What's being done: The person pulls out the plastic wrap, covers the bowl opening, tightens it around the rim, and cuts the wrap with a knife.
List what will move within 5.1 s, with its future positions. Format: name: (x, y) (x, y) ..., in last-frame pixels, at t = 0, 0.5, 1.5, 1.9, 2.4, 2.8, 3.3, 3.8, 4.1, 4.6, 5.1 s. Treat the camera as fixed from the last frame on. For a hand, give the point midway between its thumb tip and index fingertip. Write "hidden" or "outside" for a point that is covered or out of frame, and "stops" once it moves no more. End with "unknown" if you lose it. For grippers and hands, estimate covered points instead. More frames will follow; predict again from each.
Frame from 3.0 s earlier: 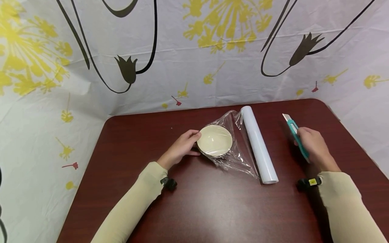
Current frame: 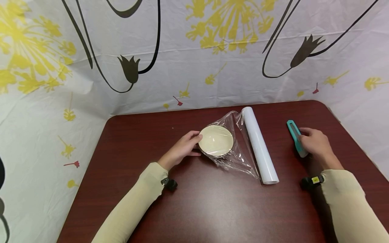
clear plastic wrap sheet: (232, 144) (232, 144) (232, 144) (232, 144) (230, 140) (228, 139) stops
right hand: (305, 132) (309, 131) (267, 139) (248, 156) (245, 154) (245, 153) (243, 150) (241, 148) (238, 149) (230, 157) (230, 155)

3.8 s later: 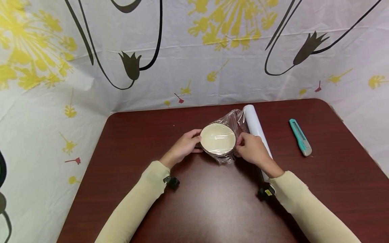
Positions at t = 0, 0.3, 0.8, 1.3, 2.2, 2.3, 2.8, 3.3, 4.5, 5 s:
clear plastic wrap sheet: (227, 136) (228, 137) (227, 136) (227, 135) (226, 136) (226, 135) (226, 136) (226, 136) (221, 140) (219, 141)
right hand: (242, 146) (240, 148) (232, 155) (232, 153) (237, 153) (238, 153) (239, 152) (240, 151) (231, 126) (231, 131)

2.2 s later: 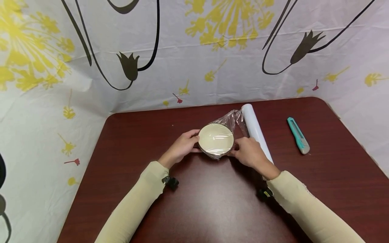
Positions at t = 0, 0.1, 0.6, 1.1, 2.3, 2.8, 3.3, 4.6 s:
clear plastic wrap sheet: (225, 135) (225, 135) (225, 135) (225, 136) (219, 139) (218, 140) stops
right hand: (235, 152) (236, 152) (237, 151) (239, 150) (229, 126) stops

